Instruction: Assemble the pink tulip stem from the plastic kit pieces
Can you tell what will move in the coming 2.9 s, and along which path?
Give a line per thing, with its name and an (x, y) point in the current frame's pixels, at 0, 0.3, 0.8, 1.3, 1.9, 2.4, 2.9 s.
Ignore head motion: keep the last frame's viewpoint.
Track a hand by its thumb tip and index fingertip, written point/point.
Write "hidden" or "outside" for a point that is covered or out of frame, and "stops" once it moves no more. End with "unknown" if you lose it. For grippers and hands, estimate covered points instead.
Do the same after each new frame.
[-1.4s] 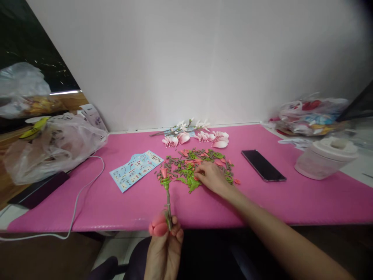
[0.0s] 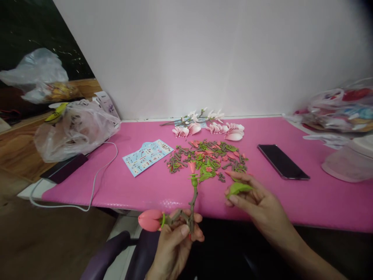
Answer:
branched plastic tulip stem with pink buds: (186, 215) (197, 227) (210, 236) (212, 239) (220, 247) (225, 251) (193, 222)
green plastic leaf: (239, 188) (245, 239) (230, 249) (229, 248) (235, 254) (251, 249) (221, 210)
left hand: (190, 224)/(191, 213) (202, 239)/(200, 224) (219, 252)/(208, 237) (221, 254)/(220, 248) (220, 257)/(231, 254) outside/(237, 265) (195, 226)/(202, 225)
right hand: (230, 193)/(230, 181) (230, 241)/(239, 251) (234, 248)/(233, 258) (236, 246)/(232, 256) (237, 251)/(235, 262) (233, 252)/(236, 256) (230, 208)/(224, 196)

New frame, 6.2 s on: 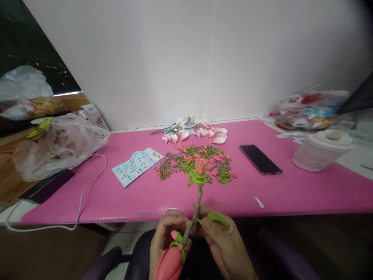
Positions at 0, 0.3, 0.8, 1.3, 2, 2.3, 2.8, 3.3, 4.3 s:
branched plastic tulip stem with pink buds: (191, 223) (188, 224) (189, 232) (191, 234) (191, 232) (189, 225) (183, 222) (187, 228) (195, 233)
green plastic leaf: (216, 218) (211, 222) (212, 238) (211, 235) (211, 234) (202, 229) (204, 224) (201, 232) (209, 227)
left hand: (187, 234)/(186, 228) (194, 235)/(192, 227) (192, 233)/(195, 229) (194, 238)/(200, 231) (191, 232)/(200, 233) (191, 229)/(193, 232) (186, 225)/(188, 225) (188, 231)/(193, 231) (195, 235)/(199, 236)
right hand: (199, 219)/(194, 213) (197, 224)/(196, 220) (201, 234)/(203, 249) (200, 232)/(209, 254) (200, 232)/(198, 246) (198, 229)/(197, 242) (199, 227)/(198, 229) (204, 237)/(195, 238) (208, 216)/(212, 231)

